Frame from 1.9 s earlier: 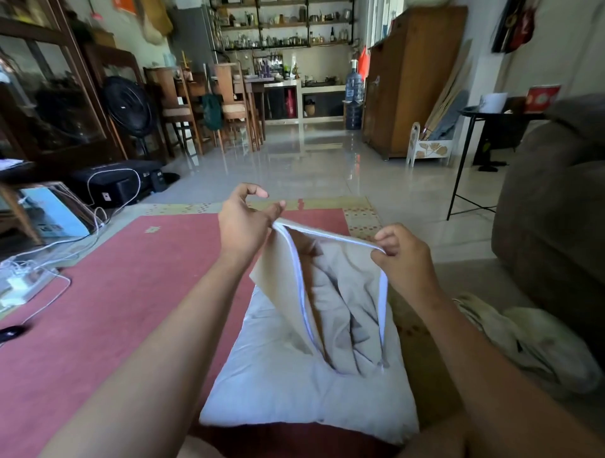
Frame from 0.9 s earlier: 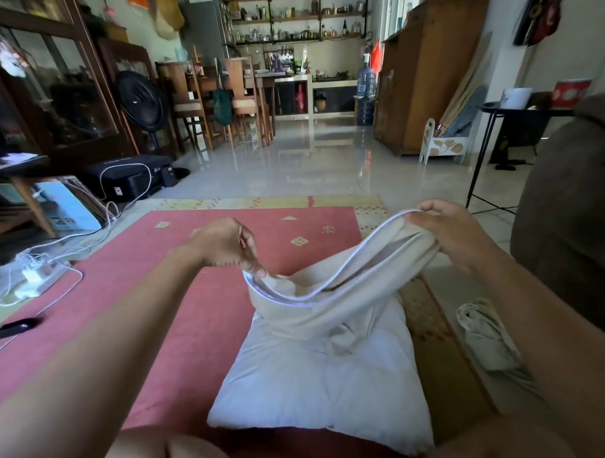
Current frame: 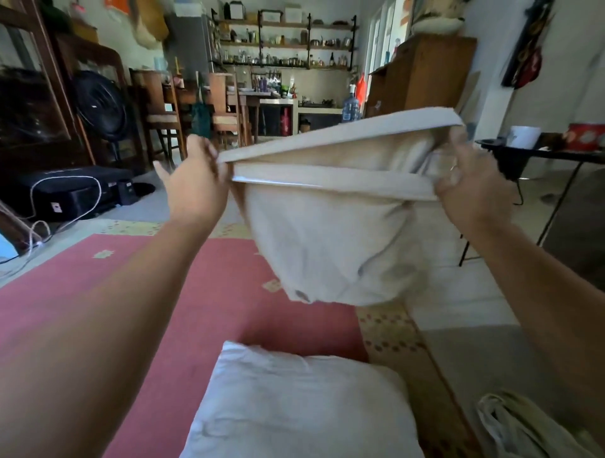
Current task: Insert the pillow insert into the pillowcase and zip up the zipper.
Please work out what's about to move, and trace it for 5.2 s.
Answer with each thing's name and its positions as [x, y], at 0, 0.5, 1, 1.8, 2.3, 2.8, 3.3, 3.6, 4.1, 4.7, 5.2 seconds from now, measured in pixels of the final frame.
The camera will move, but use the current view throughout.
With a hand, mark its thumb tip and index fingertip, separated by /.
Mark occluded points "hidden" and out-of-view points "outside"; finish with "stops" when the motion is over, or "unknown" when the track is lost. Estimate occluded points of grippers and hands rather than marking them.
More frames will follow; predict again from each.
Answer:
beige zippered pillowcase: [336, 212] [315, 318] [325, 325] [331, 322] [328, 326] [322, 326] [314, 328] [311, 332] [293, 331] [295, 332] [297, 338]
white pillow insert: [302, 411] [302, 411] [325, 439] [322, 440] [322, 453] [293, 457] [293, 457] [293, 457] outside outside outside
left hand: [217, 163]/[210, 159] [263, 353]/[231, 349] [358, 394]/[353, 384] [346, 391]/[341, 399] [309, 359]/[302, 359] [266, 317]/[254, 336] [244, 349]/[240, 346] [232, 344]/[238, 332] [223, 346]/[227, 339] [215, 359]/[219, 352] [226, 359]/[225, 361]
right hand: [440, 179]/[452, 132] [386, 370]/[379, 353] [373, 360]/[387, 319] [385, 360]/[390, 329] [385, 368]/[403, 340] [389, 369]/[402, 395] [366, 386]/[379, 383] [376, 380]/[383, 387] [221, 406]/[253, 370] [279, 393]/[258, 371] [260, 381]/[251, 361]

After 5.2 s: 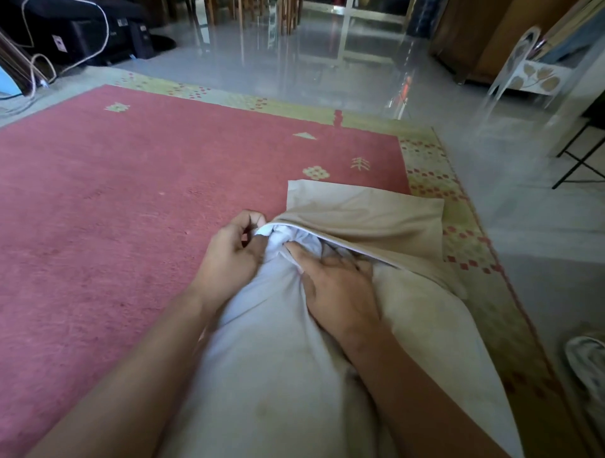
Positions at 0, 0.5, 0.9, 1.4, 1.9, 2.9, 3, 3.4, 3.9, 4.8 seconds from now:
beige zippered pillowcase: [369, 227] [359, 229] [353, 231] [342, 233] [344, 235] [363, 239] [362, 237] [366, 243] [372, 244] [367, 236]
white pillow insert: [331, 359] [332, 370] [328, 379] [335, 386] [334, 387] [331, 389] [330, 385] [307, 372] [317, 378] [326, 379]
left hand: [267, 236]/[266, 238] [245, 250]/[248, 247] [220, 264]/[229, 253] [229, 298]/[237, 291] [321, 287]/[311, 260] [381, 290]/[389, 282] [389, 292]/[405, 284] [481, 339]/[447, 279] [462, 310]/[456, 295] [396, 282]/[382, 266]
right hand: [308, 271]/[296, 245] [265, 276]/[278, 250] [270, 292]/[277, 266] [305, 302]/[312, 301] [425, 280]/[420, 263] [462, 326]/[460, 314] [459, 326]/[461, 310] [452, 303]/[446, 290] [437, 274]/[433, 265] [418, 301]/[439, 306]

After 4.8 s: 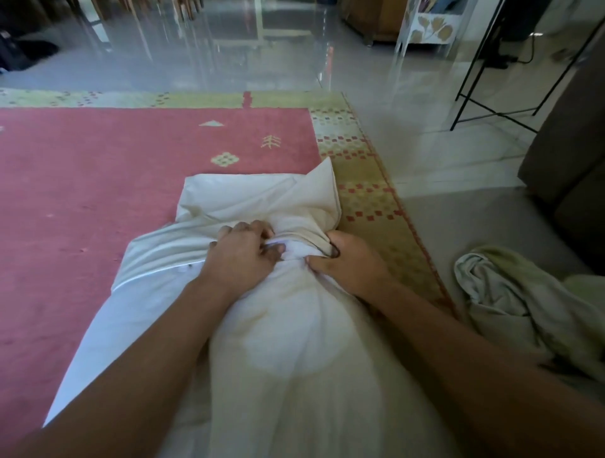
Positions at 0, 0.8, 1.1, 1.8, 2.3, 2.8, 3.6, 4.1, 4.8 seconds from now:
beige zippered pillowcase: [246, 210] [244, 223] [243, 231] [218, 235] [201, 230] [184, 229] [190, 250] [199, 259] [212, 260]
white pillow insert: [260, 354] [260, 384] [243, 392] [207, 403] [196, 386] [201, 386] [211, 425] [208, 442] [245, 414]
left hand: [282, 247]/[271, 236] [208, 278]/[209, 260] [134, 286]/[129, 286] [97, 300]/[108, 298] [100, 287]/[91, 294] [94, 305]/[91, 320] [141, 310]/[124, 286] [149, 294]/[153, 321] [270, 342]/[251, 281]
right hand: [307, 259]/[326, 259] [313, 286]/[311, 252] [291, 295]/[308, 290] [126, 345]/[150, 313] [142, 310]/[149, 303] [175, 257]/[194, 255] [162, 316]/[153, 305] [213, 308]/[231, 314] [336, 303]/[325, 273]

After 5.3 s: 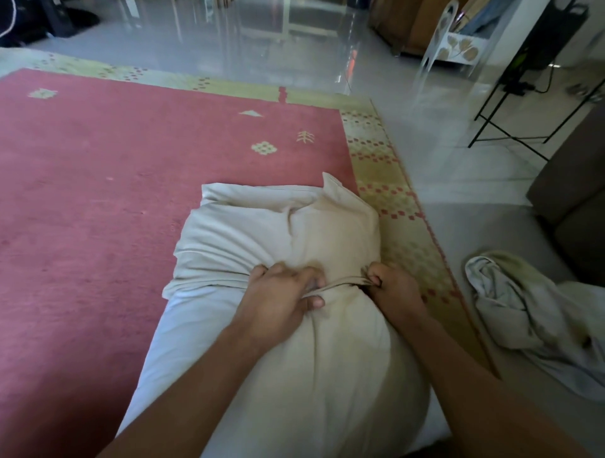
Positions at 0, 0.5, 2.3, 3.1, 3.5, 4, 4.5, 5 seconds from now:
beige zippered pillowcase: [284, 236] [284, 240] [249, 258] [271, 173] [369, 230] [379, 250] [345, 254] [339, 281]
white pillow insert: [298, 364] [293, 370] [286, 387] [437, 377] [434, 374] [403, 389] [394, 408] [385, 406]
left hand: [326, 291]/[322, 274] [273, 292]/[292, 265] unknown
right hand: [363, 281]/[383, 287] [378, 292]/[389, 290] [216, 315]/[224, 311] unknown

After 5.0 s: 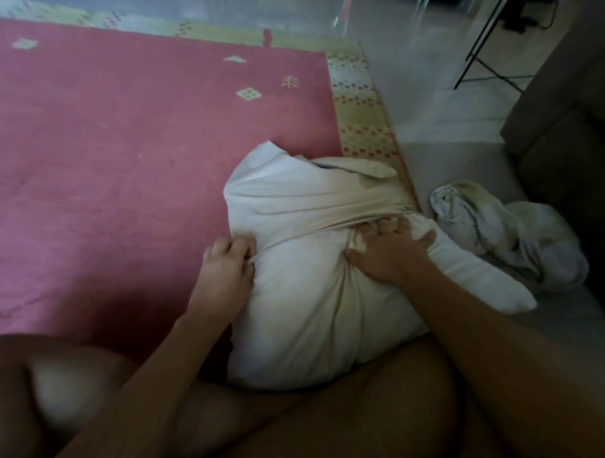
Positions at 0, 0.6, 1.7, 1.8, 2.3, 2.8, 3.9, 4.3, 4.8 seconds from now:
beige zippered pillowcase: [307, 196] [299, 205] [282, 188] [285, 195] [272, 203] [249, 170] [264, 173] [272, 159] [267, 193]
white pillow insert: [345, 293] [376, 279] [330, 275] [321, 281] [294, 268] [279, 244] [320, 287] [339, 269] [333, 288]
left hand: [243, 269]/[246, 257] [248, 290]/[260, 276] [301, 246]/[303, 226] [303, 244]/[302, 226] [263, 223]/[246, 197] [225, 206]/[217, 174] [246, 218]/[241, 220] [244, 211]/[245, 223] [210, 239]/[228, 247]
right hand: [345, 248]/[362, 220] [257, 297]/[280, 263] [302, 176]/[299, 168] [284, 168]/[280, 169] [249, 170]/[265, 165] [221, 95]/[208, 80] [235, 225]/[254, 209] [298, 205]/[292, 203] [248, 292]/[259, 245]

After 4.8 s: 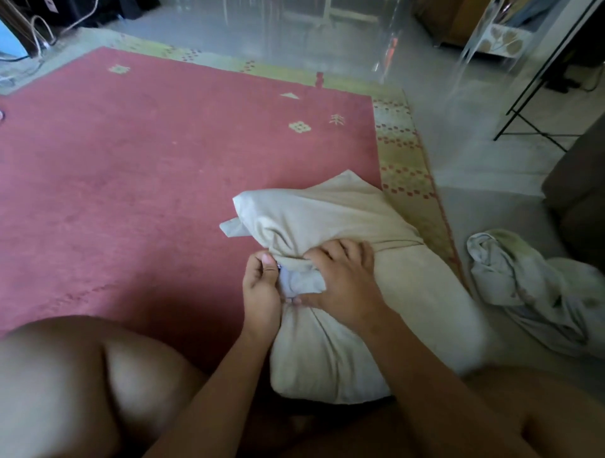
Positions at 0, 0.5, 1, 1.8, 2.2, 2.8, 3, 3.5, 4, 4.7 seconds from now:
beige zippered pillowcase: [321, 219] [317, 214] [315, 224] [320, 221] [334, 210] [344, 197] [349, 207] [340, 212] [351, 193] [366, 156]
white pillow insert: [373, 316] [377, 297] [364, 318] [380, 302] [398, 302] [410, 293] [385, 307] [369, 305] [389, 291] [348, 268]
left hand: [266, 254]/[280, 263] [290, 268]/[287, 264] [357, 281]/[343, 254] [364, 235]/[361, 227] [429, 175]/[417, 192] [411, 164]/[392, 191] [431, 197]/[422, 219] [423, 252]/[398, 220] [444, 232]/[435, 203] [360, 163]/[374, 186]
right hand: [293, 307]/[307, 266] [301, 264]/[310, 254] [353, 265]/[359, 260] [410, 231]/[413, 227] [406, 216]/[400, 205] [411, 232]/[416, 245] [404, 228]/[406, 246] [402, 226]/[406, 217] [400, 228]/[392, 199] [365, 197]/[357, 202]

